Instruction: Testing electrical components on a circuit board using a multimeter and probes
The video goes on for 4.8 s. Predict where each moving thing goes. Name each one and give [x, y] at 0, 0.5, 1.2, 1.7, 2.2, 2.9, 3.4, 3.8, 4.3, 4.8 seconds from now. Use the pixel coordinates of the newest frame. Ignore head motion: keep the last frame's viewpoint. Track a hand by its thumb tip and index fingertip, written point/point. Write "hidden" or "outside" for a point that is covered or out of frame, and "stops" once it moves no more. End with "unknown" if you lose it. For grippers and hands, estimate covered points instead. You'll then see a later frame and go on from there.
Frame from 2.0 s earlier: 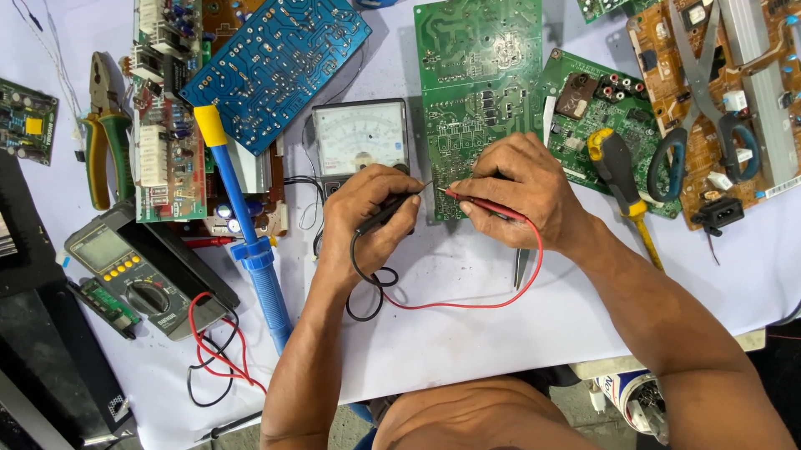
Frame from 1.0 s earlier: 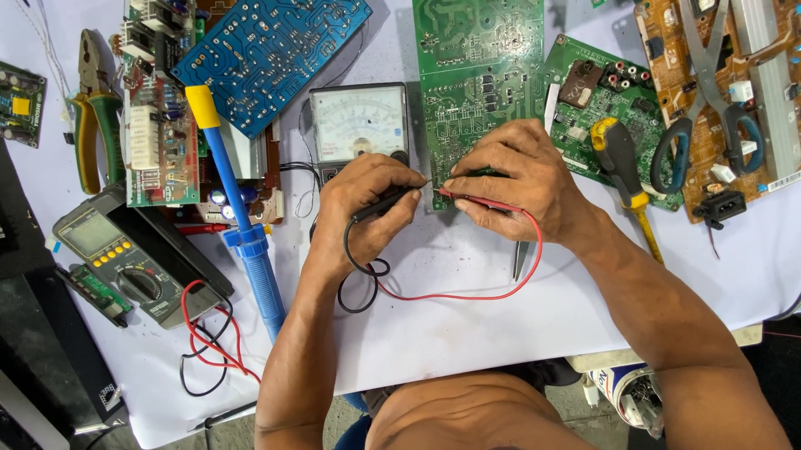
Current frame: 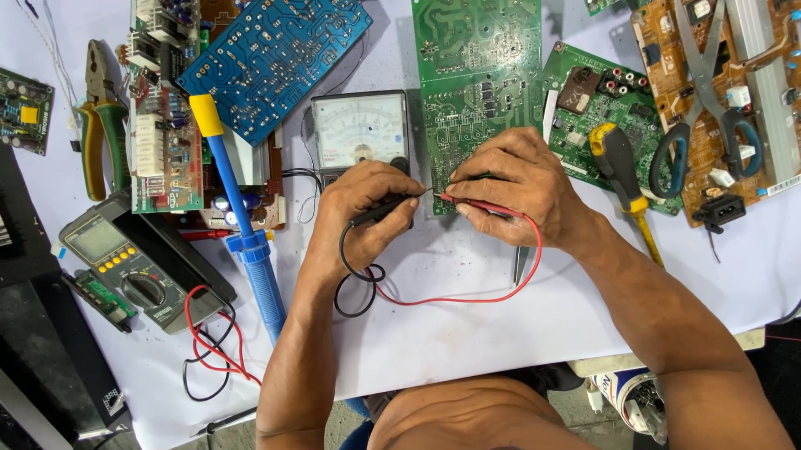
black multimeter probe: [379, 210] [380, 214] [382, 207] [383, 207] [383, 207] [386, 207] [399, 209] stops
red multimeter probe: [484, 205] [485, 206] [487, 187] [494, 189] [494, 188] [493, 181] [492, 173] [493, 172] [494, 180] [494, 183]
left hand: [418, 201]/[424, 192] [420, 202]/[426, 193] [416, 187]/[423, 180] [417, 187]/[424, 178] [416, 186]/[423, 179] [417, 184]/[424, 175] [430, 183]/[436, 174] [426, 181]/[433, 170] [436, 188]/[441, 177] [428, 181]/[433, 170]
right hand: [455, 200]/[453, 195] [457, 201]/[452, 196] [463, 182]/[459, 173] [466, 180]/[463, 172] [468, 179]/[465, 173] [468, 173]/[465, 162] [471, 164]/[466, 151] [469, 166]/[466, 152] [469, 173]/[466, 160] [465, 176]/[463, 164]

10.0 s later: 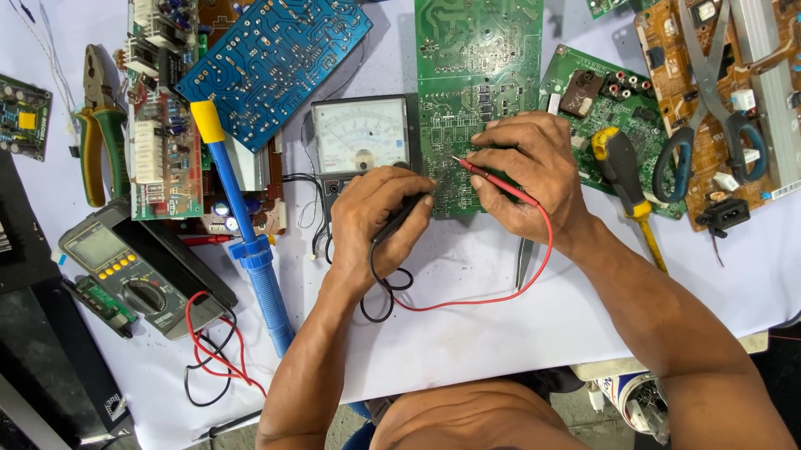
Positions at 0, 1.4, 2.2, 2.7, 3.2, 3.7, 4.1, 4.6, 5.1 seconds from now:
black multimeter probe: [397, 220] [392, 211] [398, 211] [391, 219] [388, 222] [387, 221] stops
red multimeter probe: [497, 181] [485, 184] [492, 175] [491, 189] [494, 193] stops
left hand: [431, 195]/[437, 185] [424, 184]/[428, 171] [426, 183]/[428, 170] [426, 195]/[430, 192] [422, 201]/[428, 198] [424, 200]/[431, 195] [423, 205]/[427, 200] stops
right hand: [472, 176]/[467, 161] [461, 178]/[456, 165] [466, 172]/[461, 156] [463, 187]/[461, 175] [467, 193]/[464, 184] [467, 193]/[463, 186] stops

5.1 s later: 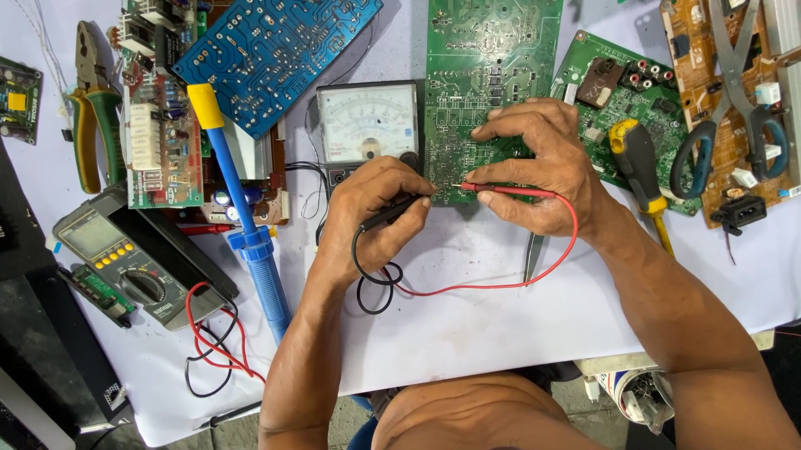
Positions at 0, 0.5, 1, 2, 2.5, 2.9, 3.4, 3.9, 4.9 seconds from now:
red multimeter probe: [507, 190] [509, 192] [506, 184] [492, 198] [501, 199] [503, 190] [504, 189] [499, 188] [498, 176]
left hand: [430, 196]/[435, 194] [429, 197]/[434, 194] [426, 197]/[433, 192] [427, 203]/[429, 201] [425, 196]/[430, 194] [433, 192]/[440, 185] [429, 191]/[434, 184] [425, 184]/[432, 177] [433, 176]/[438, 164]
right hand: [477, 192]/[471, 184] [480, 194]/[474, 186] [478, 189]/[472, 180] [465, 198]/[458, 189] [473, 196]/[470, 191] [477, 187]/[471, 180] [478, 185]/[470, 178] [471, 183]/[467, 172] [475, 171]/[468, 153]

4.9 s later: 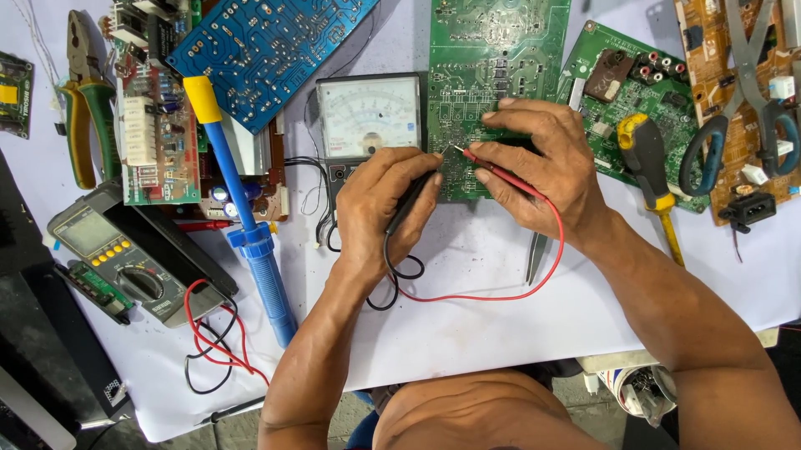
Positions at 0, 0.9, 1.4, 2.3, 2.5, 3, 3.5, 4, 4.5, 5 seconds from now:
red multimeter probe: [503, 174] [505, 171] [506, 171] [510, 182] stops
left hand: [437, 173]/[442, 161] [436, 174]/[441, 162] [441, 177]/[446, 165] [440, 191]/[444, 186] [438, 191]/[445, 186] [443, 199]/[445, 194] [444, 202]/[446, 196] [442, 197]/[446, 189] stops
right hand: [479, 168]/[472, 149] [481, 163]/[474, 144] [482, 164]/[475, 143] [485, 181]/[479, 171] [487, 182]/[479, 174] [488, 184]/[479, 179] [486, 187]/[483, 182] [486, 182]/[478, 174] stops

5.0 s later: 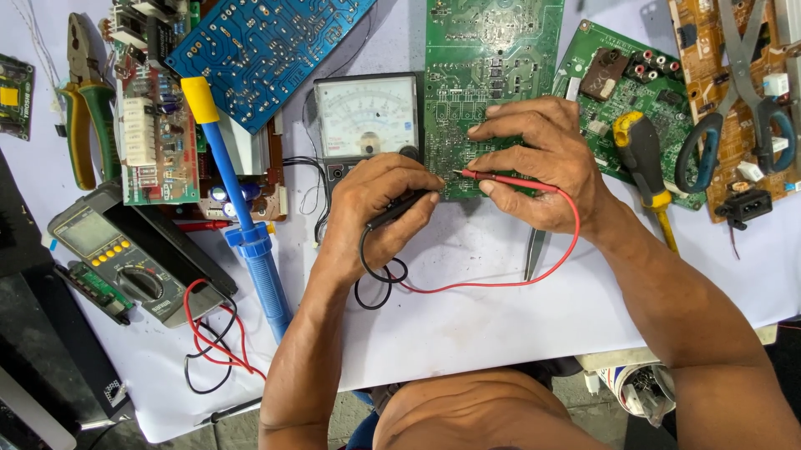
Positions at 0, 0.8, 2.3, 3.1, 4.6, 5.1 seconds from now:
black multimeter probe: [396, 210] [392, 207] [404, 207] [416, 211] [409, 204] [407, 204]
red multimeter probe: [508, 180] [507, 175] [497, 166] [496, 159] [502, 163] [497, 165]
left hand: [439, 193]/[444, 186] [436, 189]/[441, 181] [440, 177]/[443, 165] [439, 171]/[447, 162] [437, 169]/[440, 154] [434, 170]/[440, 155]
right hand: [482, 180]/[474, 171] [480, 171]/[472, 160] [477, 163]/[468, 140] [478, 155]/[469, 130] [484, 160]/[474, 136] [479, 161]/[468, 138]

